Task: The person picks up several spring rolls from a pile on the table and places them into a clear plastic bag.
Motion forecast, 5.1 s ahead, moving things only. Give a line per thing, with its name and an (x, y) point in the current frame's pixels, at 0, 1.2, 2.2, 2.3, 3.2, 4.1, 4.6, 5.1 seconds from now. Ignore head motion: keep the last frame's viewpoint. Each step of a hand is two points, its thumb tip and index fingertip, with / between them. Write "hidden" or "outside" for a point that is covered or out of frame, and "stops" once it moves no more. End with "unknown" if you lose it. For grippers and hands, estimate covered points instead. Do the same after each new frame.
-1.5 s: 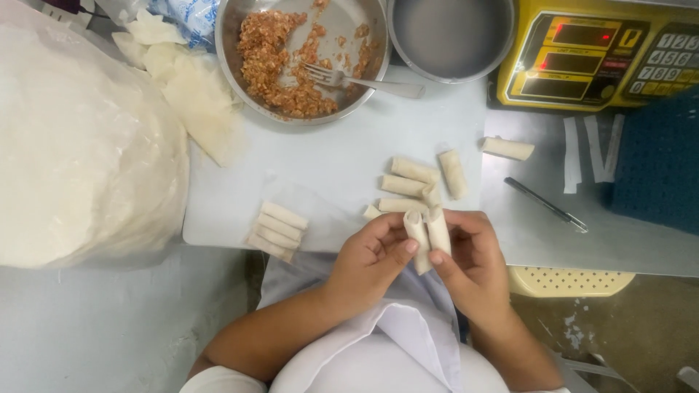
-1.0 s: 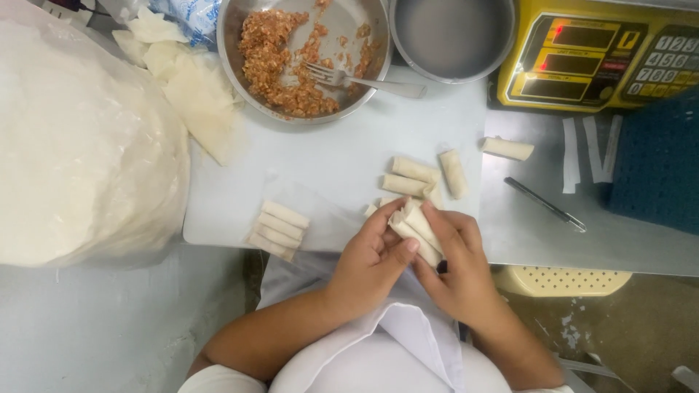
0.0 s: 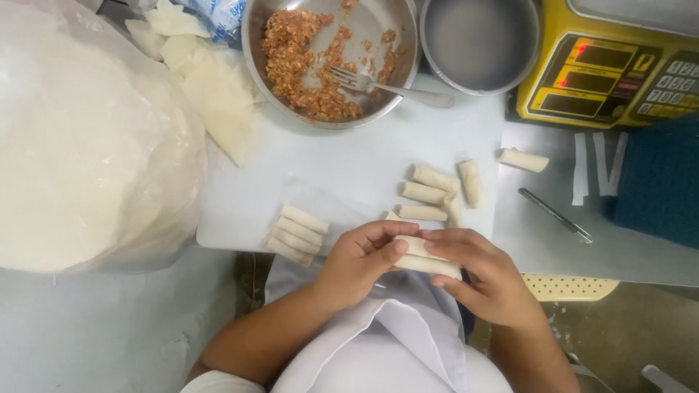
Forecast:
pair of spring rolls: (427, 255) (521, 2) (524, 146) (493, 215) (366, 254) (346, 223) (351, 208) (310, 198)
clear plastic bag: (317, 231) (317, 231) (318, 235) (317, 235) (321, 240) (325, 229) (333, 229) (332, 227)
left hand: (404, 243)/(416, 229) (253, 207)/(260, 200) (378, 269)/(392, 272) (385, 266)/(391, 266) (389, 286)/(389, 284) (367, 258)/(377, 271) (406, 251)/(410, 257) (422, 254)/(422, 259)
right hand: (436, 281)/(426, 246) (531, 11)/outside (540, 161)/(536, 133) (512, 225)/(506, 196) (389, 280)/(384, 244) (352, 248)/(350, 238) (371, 234)/(371, 215) (341, 244)/(343, 208)

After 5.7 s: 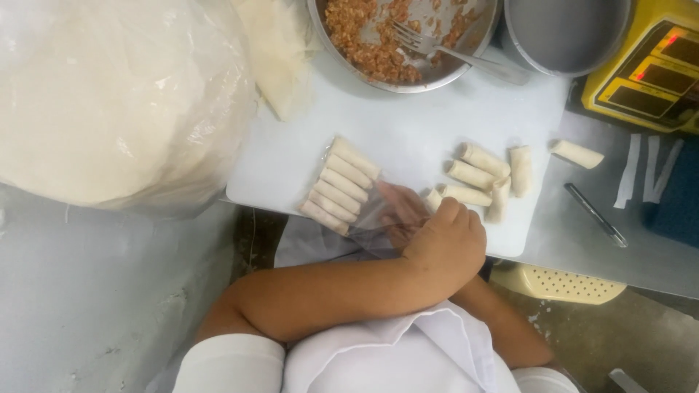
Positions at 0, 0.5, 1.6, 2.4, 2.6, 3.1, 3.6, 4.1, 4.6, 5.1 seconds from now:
clear plastic bag: (364, 200) (360, 199) (347, 202) stops
spring roll: (498, 200) (498, 200) (499, 205) (527, 241) (507, 226) (462, 196) (462, 188) (477, 191) (495, 201) (504, 206)
left hand: (457, 246)/(457, 241) (456, 239)/(457, 236) (421, 232)/(444, 217) (519, 244)/(514, 230) (503, 228)/(493, 213) (456, 195)/(457, 177) (461, 189)/(450, 179) (480, 188)/(463, 177) (494, 198)/(479, 183) (500, 210)/(488, 194)
right hand: (372, 220)/(373, 181) (375, 226)/(370, 198) (481, 226)/(501, 201) (509, 257)/(513, 224) (504, 251)/(511, 232) (555, 88)/(565, 59) (574, 81)/(579, 46) (512, 272)/(491, 218) (505, 261)/(506, 215) (490, 238)/(505, 221)

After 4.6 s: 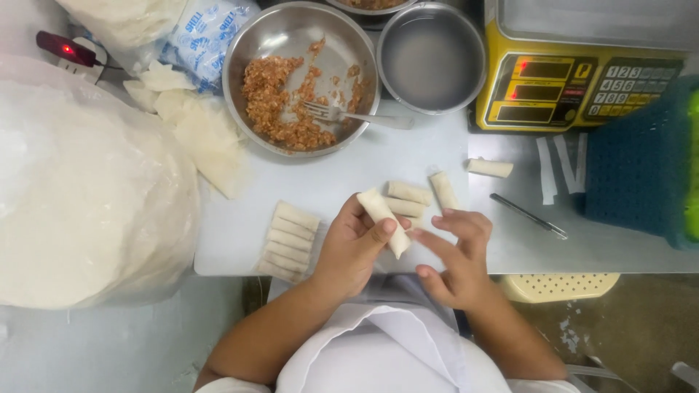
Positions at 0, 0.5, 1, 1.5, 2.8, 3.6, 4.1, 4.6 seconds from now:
spring roll: (383, 223) (393, 225) (400, 228) (380, 230) (402, 233) (415, 251) (410, 242) (408, 243)
spring roll: (444, 192) (444, 192) (444, 192) (444, 192) (424, 232) (456, 196) stops
left hand: (392, 219)/(387, 208) (399, 228)/(394, 216) (407, 231)/(401, 217) (386, 226)/(394, 219) (405, 235)/(408, 209) (418, 256)/(426, 245) (406, 250)/(423, 227) (403, 251)/(422, 233)
right hand: (421, 270)/(414, 230) (410, 253)/(417, 236) (413, 257)/(420, 241) (467, 206)/(471, 188) (423, 257)/(430, 213) (455, 240)/(454, 226) (426, 251)/(420, 245) (421, 249)/(414, 241)

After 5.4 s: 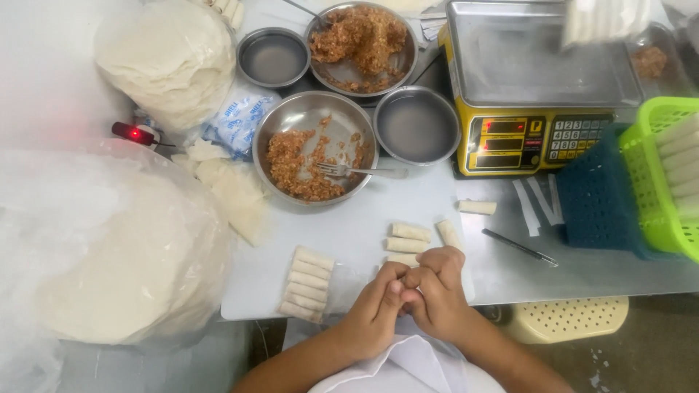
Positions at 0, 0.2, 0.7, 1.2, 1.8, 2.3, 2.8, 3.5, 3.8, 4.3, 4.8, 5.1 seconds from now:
spring roll: (402, 290) (409, 297) (421, 276) (429, 277) (412, 272) (417, 270) (413, 273) (413, 269) (415, 268) (417, 271) (390, 278) (363, 275)
left hand: (396, 284)/(415, 287) (400, 280)/(423, 280) (424, 265)/(432, 274) (431, 272)/(432, 287) (412, 256)/(421, 273) (414, 259)/(425, 276) (415, 256)/(423, 274) (409, 265)/(422, 274) (410, 262)/(425, 272) (415, 268)/(427, 280) (382, 257)/(403, 273) (371, 275)/(374, 265)
right hand: (412, 292)/(409, 286) (431, 293)/(423, 288) (439, 267)/(437, 262) (446, 277)/(440, 274) (430, 261)/(423, 261) (432, 266)/(427, 270) (432, 265)/(424, 265) (421, 268)/(418, 271) (421, 272)/(422, 270) (427, 273)/(425, 278) (454, 257)/(437, 246) (448, 253)/(444, 237)

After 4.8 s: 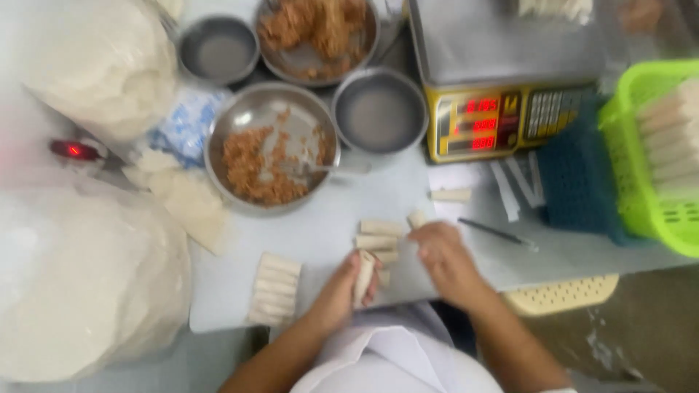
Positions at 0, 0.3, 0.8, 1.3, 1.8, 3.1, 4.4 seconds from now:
spring roll: (364, 277) (337, 275) (350, 264) (365, 273) (362, 273) (320, 290) (347, 291)
spring roll: (418, 222) (420, 225) (406, 243) (378, 261) (374, 262) (332, 277) (357, 279)
spring roll: (380, 228) (380, 228) (380, 228) (380, 228) (380, 228) (382, 229) (371, 262)
left hand: (353, 257)/(379, 269) (345, 275)/(349, 263) (354, 259)/(357, 241) (370, 268)/(367, 238) (365, 269)/(363, 237) (336, 268)/(337, 240) (367, 273)/(362, 248)
right hand: (425, 254)/(410, 241) (426, 244)/(422, 227) (404, 258)/(409, 230) (380, 278)/(384, 251) (385, 290)/(381, 250) (387, 237)/(380, 224) (375, 272)/(368, 247)

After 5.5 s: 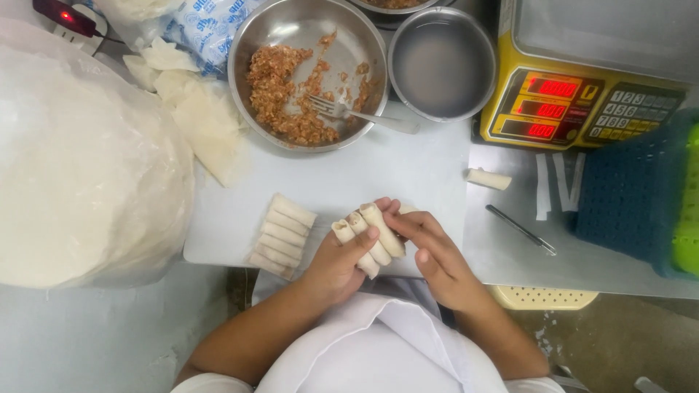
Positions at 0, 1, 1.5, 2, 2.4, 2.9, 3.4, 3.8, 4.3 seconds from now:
spring roll: (355, 248) (357, 244) (374, 247) (369, 254) (378, 253) (397, 253) (402, 245) (423, 259) (426, 276)
spring roll: (369, 238) (370, 235) (373, 227) (370, 227) (379, 229) (412, 237) (448, 217) (455, 221) (455, 221)
spring roll: (382, 229) (410, 220) (391, 216) (389, 217) (397, 219) (433, 232) (453, 221) (469, 212) (469, 212)
left hand: (379, 228)/(384, 198) (378, 221)/(384, 196) (319, 207)/(378, 181) (381, 234)/(387, 193) (393, 234)/(397, 191) (416, 237)/(418, 194) (399, 215)/(408, 220) (429, 261)/(438, 246) (434, 284)/(438, 282)
right hand: (422, 249)/(387, 215) (422, 238)/(414, 211) (374, 271)/(390, 257) (393, 292)/(387, 263) (399, 245)/(409, 205) (419, 246)/(426, 233) (448, 228)/(457, 216) (465, 244)/(468, 231) (442, 282)/(434, 273)

